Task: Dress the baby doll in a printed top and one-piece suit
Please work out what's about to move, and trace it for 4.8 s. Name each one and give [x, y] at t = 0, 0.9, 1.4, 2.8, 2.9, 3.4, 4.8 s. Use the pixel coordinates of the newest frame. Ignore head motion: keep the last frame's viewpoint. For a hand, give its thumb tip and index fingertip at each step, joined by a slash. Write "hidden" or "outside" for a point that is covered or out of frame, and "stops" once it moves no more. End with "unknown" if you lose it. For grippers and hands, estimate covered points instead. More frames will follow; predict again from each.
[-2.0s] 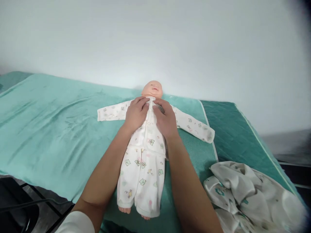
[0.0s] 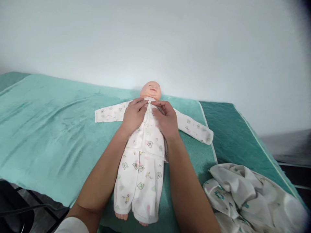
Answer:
left hand: [145, 105]/[151, 102] [147, 106]/[153, 102] [149, 112]/[149, 110] [146, 112]/[150, 110] [146, 112]/[149, 111] [145, 114]/[150, 112] [146, 128]/[147, 129]
right hand: [153, 109]/[154, 105] [156, 107]/[156, 106] [154, 111]/[152, 111] [156, 117]/[149, 112] [157, 118]/[149, 112] [156, 116]/[151, 113] [149, 126]/[149, 128]

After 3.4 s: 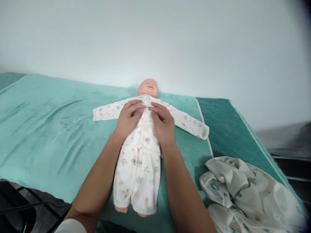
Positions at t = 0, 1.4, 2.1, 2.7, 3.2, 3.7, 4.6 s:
baby doll: [144, 124] [144, 124] [144, 124] [144, 124] [144, 124] [141, 123] [151, 123]
white printed baby top: [144, 124] [143, 127] [144, 128] [162, 124] [161, 130] [117, 124] [121, 125]
left hand: [142, 111]/[147, 109] [143, 124]/[144, 125] [146, 125]/[145, 124] [114, 101]/[114, 98] [122, 103]/[125, 100] [116, 105]/[119, 101] [109, 107]/[114, 103]
right hand: [153, 113]/[148, 110] [146, 123]/[146, 124] [144, 121]/[146, 124] [168, 111]/[169, 104] [164, 111]/[158, 102] [153, 103]/[146, 97] [137, 100]/[135, 98]

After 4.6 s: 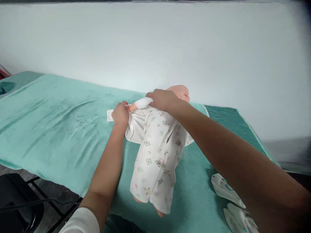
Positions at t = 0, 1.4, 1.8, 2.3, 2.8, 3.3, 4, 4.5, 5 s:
baby doll: [164, 126] [163, 126] [157, 120] [154, 117] [146, 109] [149, 113] [156, 122] stops
white printed baby top: [136, 126] [187, 134] [190, 138] [192, 136] [187, 131] [198, 137] stops
white printed baby pants: [158, 161] [158, 161] [158, 161] [158, 161] [158, 161] [158, 161] [158, 161] [153, 159] [151, 159]
left hand: [123, 108]/[127, 105] [151, 112]/[160, 108] [187, 118]/[185, 120] [179, 119]/[181, 118] [169, 109]/[173, 106] [176, 115]/[179, 110] [151, 107]/[150, 104] [160, 111]/[152, 113] [156, 111]/[146, 114]
right hand: [152, 103]/[149, 102] [189, 117]/[186, 113] [189, 116]/[185, 117] [193, 115]/[189, 117] [197, 117]/[194, 116] [202, 119]/[200, 108] [166, 112]/[164, 108] [156, 116]/[162, 113] [178, 128]/[181, 136]

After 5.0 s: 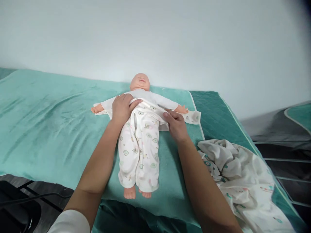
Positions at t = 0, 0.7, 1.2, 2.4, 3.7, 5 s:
left hand: [140, 100]/[131, 104] [131, 118]/[124, 126] [131, 124]/[125, 118] [131, 127]/[125, 128] [132, 153]/[126, 151] unknown
right hand: [161, 112]/[165, 121] [152, 120]/[158, 122] [152, 121]/[159, 128] [150, 122]/[156, 125] [147, 146]/[153, 143] unknown

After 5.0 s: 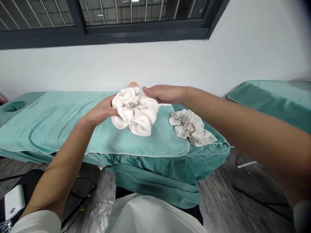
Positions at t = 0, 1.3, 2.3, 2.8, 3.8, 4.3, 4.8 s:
baby doll: [134, 85] [134, 85] [134, 85] [134, 85] [133, 98] [105, 93] [98, 98]
white printed baby pants: [136, 111] [131, 124] [136, 110] [138, 97] [118, 121] stops
left hand: [128, 116]/[131, 101] [135, 91]/[120, 93] [125, 86]/[120, 89] [142, 106]/[138, 101] [135, 101]/[135, 104] [101, 96]/[103, 100] [91, 101]/[93, 106]
right hand: [140, 94]/[142, 99] [133, 113]/[126, 101] [141, 98]/[152, 99] [145, 70]/[140, 73] [135, 89]/[141, 89] unknown

